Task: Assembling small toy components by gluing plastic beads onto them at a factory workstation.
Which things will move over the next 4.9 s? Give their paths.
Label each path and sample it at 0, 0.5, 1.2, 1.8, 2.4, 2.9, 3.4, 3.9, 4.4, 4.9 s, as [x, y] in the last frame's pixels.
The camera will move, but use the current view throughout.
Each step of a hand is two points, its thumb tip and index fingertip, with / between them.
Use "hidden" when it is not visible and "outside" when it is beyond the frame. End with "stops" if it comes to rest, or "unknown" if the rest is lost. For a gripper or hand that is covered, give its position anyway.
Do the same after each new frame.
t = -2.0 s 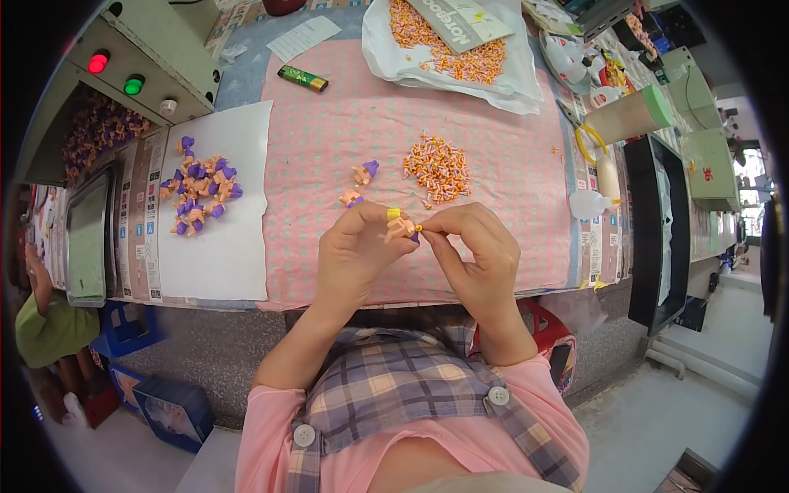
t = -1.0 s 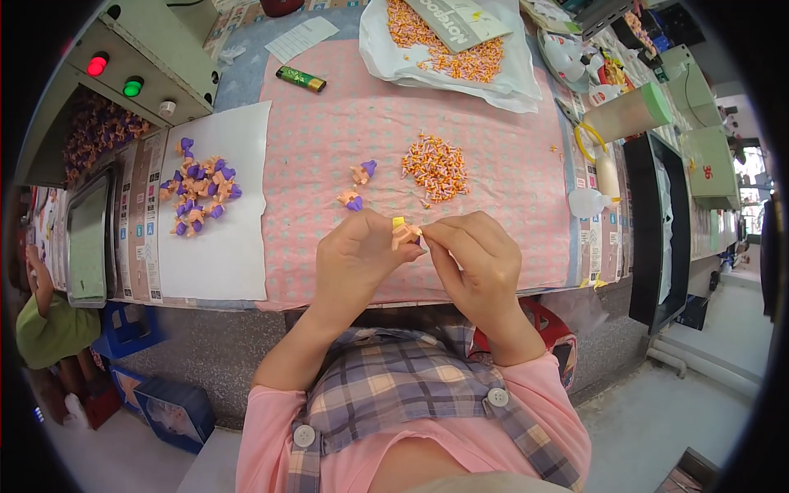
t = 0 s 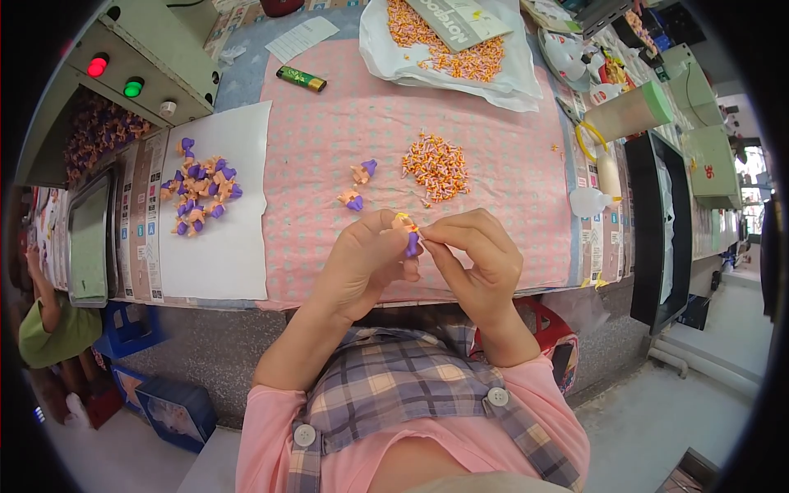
small doll figure with purple hair: [411, 240] [416, 250] [415, 256] [413, 255] [410, 248] [379, 229] [217, 158] stops
small doll figure with purple hair: [351, 200] [351, 200] [351, 200] [351, 200] [351, 200] [351, 200] [351, 200] [360, 201] [390, 233] [392, 237]
white glue bottle with yellow nozzle: [588, 202] [588, 202] [588, 202] [588, 202] [588, 202] [588, 202] [588, 202] [587, 203] [529, 236] [493, 276]
left hand: [404, 233]/[407, 230] [414, 260]/[413, 222] [416, 269]/[408, 235] [412, 267]/[403, 236] [395, 249]/[405, 235] [376, 233]/[373, 219] [283, 187]/[272, 168] [373, 212]/[364, 196] [392, 228]/[399, 202] [394, 227]/[403, 202]
right hand: [437, 241]/[435, 231] [441, 243]/[440, 232] [440, 252]/[438, 243] [439, 257]/[435, 242] [427, 253]/[428, 234] [458, 226]/[463, 208] [606, 206]/[622, 206] [575, 195]/[588, 189] [545, 260]/[555, 218] [505, 305]/[525, 255]

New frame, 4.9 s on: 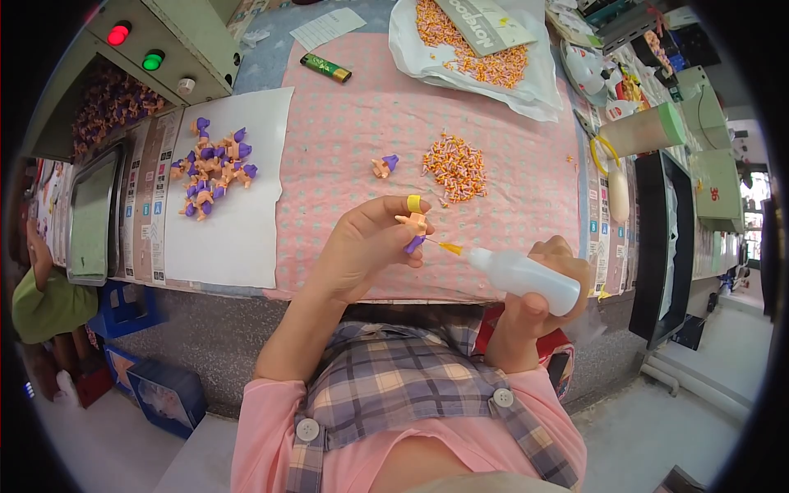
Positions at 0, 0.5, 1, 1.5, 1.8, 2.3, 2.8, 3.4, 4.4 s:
small doll figure with purple hair: [414, 233] [415, 232] [415, 232] [414, 233] [414, 233] [394, 213] [390, 205] [387, 210] [408, 214]
white glue bottle with yellow nozzle: [524, 279] [521, 274] [521, 274] [523, 274] [520, 271] [605, 202] [597, 206] stops
tiny orange and pink plastic bead: hidden hidden hidden hidden hidden hidden hidden [447, 198] [441, 224]
left hand: [416, 223]/[424, 200] [415, 223]/[423, 200] [415, 224]/[423, 200] [413, 224]/[417, 205] [415, 226]/[417, 208] [395, 219]/[393, 198] [386, 208]/[389, 182] [389, 213]/[392, 191] [407, 215]/[409, 194]
right hand: [524, 308]/[543, 261] [516, 296]/[536, 261] [516, 296]/[537, 260] [520, 296]/[537, 260] [516, 291]/[533, 259] [601, 208]/[615, 204] [600, 208]/[612, 203] [459, 204]/[461, 197] [450, 231]/[456, 225]

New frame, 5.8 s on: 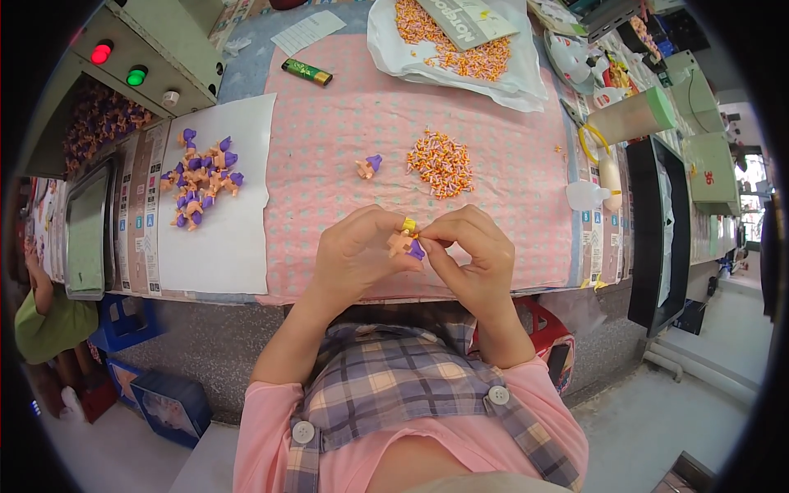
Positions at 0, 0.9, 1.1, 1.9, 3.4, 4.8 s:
tiny orange and pink plastic bead: [417, 234] [415, 243] [416, 247] [417, 249] [424, 253] [426, 258]
left hand: [419, 265]/[407, 225] [420, 282]/[407, 236] [416, 283]/[404, 234] [421, 286]/[401, 237] [415, 248]/[425, 223] [418, 264]/[438, 230]
right hand: [431, 242]/[432, 233] [434, 250]/[431, 241] [433, 250]/[432, 241] [431, 258]/[432, 250] [432, 256]/[437, 244] [435, 262]/[441, 252]

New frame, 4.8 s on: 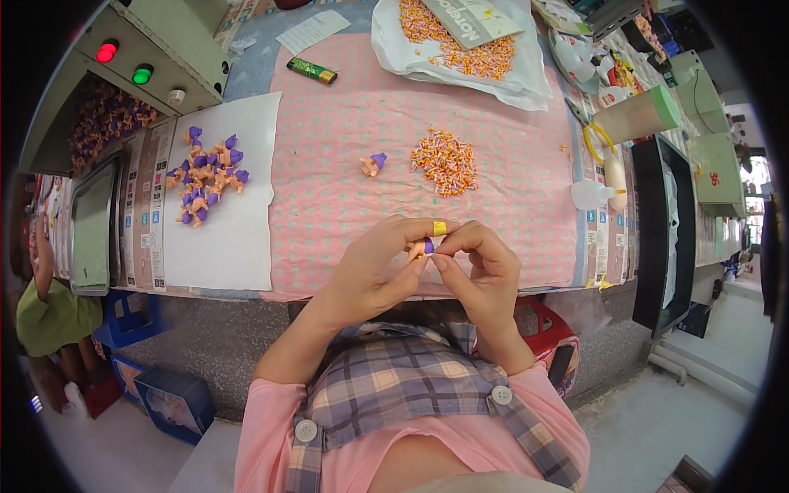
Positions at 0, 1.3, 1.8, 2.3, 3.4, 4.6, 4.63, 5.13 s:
small doll figure with purple hair: [419, 249] [417, 248] [393, 223] hidden [234, 200] stops
small doll figure with purple hair: [374, 164] [374, 164] [374, 164] [374, 164] [393, 218] [405, 229] stops
white glue bottle with yellow nozzle: [589, 195] [589, 195] [589, 195] [589, 195] [486, 219] [542, 240] [539, 243] [518, 252]
left hand: [421, 261]/[441, 228] [420, 267]/[433, 224] [381, 235]/[390, 199] [290, 177]/[278, 151] [402, 226]/[404, 205] [401, 217]/[417, 192] [401, 218]/[416, 193] [402, 222]/[416, 205]
right hand: [438, 260]/[445, 250] [435, 260]/[433, 240] [472, 234]/[470, 225] [591, 203]/[613, 201] [488, 238]/[483, 202] [562, 259]/[555, 226] [558, 263]/[554, 228] [536, 269]/[537, 236]

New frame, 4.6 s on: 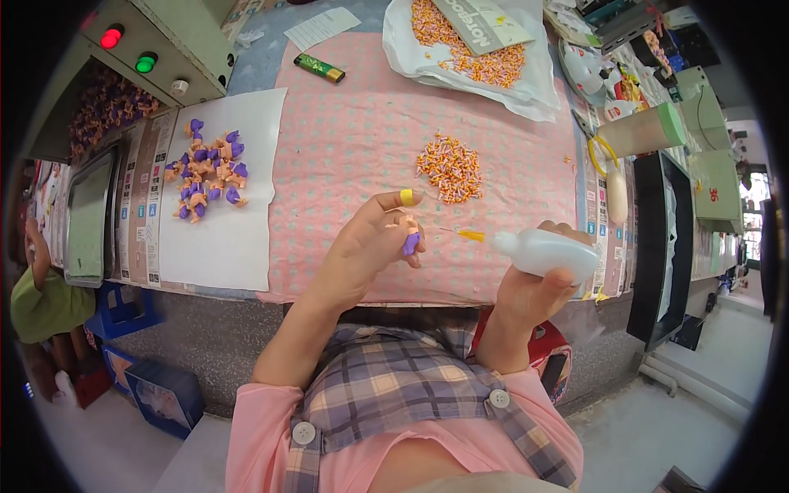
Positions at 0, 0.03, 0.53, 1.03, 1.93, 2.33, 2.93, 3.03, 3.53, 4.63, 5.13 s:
small doll figure with purple hair: [409, 235] [409, 236] [410, 237] [410, 237] [411, 236] [411, 237] [376, 213] [379, 213] [387, 217] [440, 256] [435, 260]
white glue bottle with yellow nozzle: [547, 254] [544, 257] [524, 266] [521, 265] [526, 269] [519, 270] [592, 207] stops
left hand: [406, 223]/[422, 198] [406, 224]/[421, 199] [407, 228]/[421, 211] [406, 227]/[420, 210] [407, 227]/[415, 210] [406, 227]/[414, 211] [376, 210]/[380, 195] [378, 210]/[382, 195] [384, 215]/[390, 199] [442, 246]/[453, 238] [434, 257]/[445, 246]
right hand: [566, 274]/[559, 239] [562, 277]/[558, 241] [541, 283]/[541, 249] [539, 283]/[539, 249] [543, 289]/[542, 253] [533, 289]/[538, 254] [588, 201]/[602, 193] [584, 205]/[595, 197] [491, 201]/[494, 196] [472, 230]/[474, 230] [459, 244]/[460, 238]

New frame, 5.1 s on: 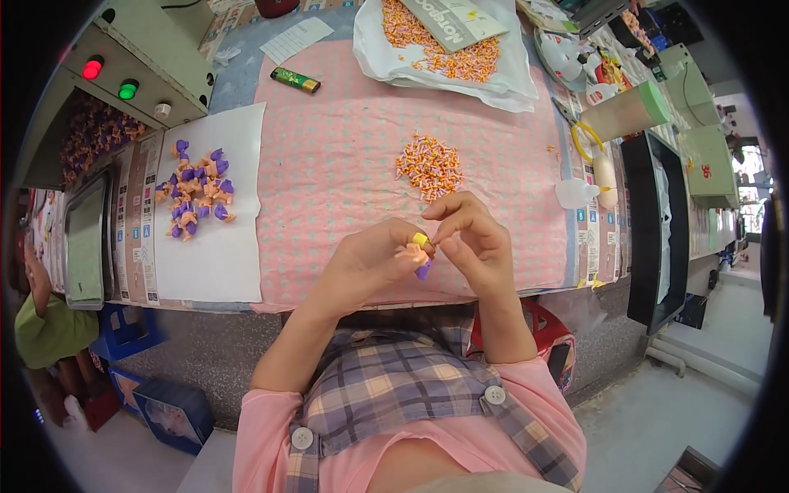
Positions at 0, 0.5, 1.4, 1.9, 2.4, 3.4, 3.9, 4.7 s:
small doll figure with purple hair: [417, 260] [367, 213] [392, 232] [393, 233] [398, 236] [407, 247] stops
tiny orange and pink plastic bead: [434, 245] [411, 227] [417, 223] [429, 230] [413, 232] [418, 238] [420, 241] [415, 236]
left hand: [416, 257]/[427, 246] [373, 216]/[378, 202] [390, 226]/[397, 213] [391, 227]/[400, 213] [401, 235]/[403, 224] [412, 261]/[410, 228] [412, 266]/[405, 232] [408, 258]/[408, 227]
right hand: [441, 242]/[442, 236] [449, 227]/[448, 218] [432, 228]/[430, 217] [442, 231]/[445, 225] [426, 239]/[431, 232] unknown

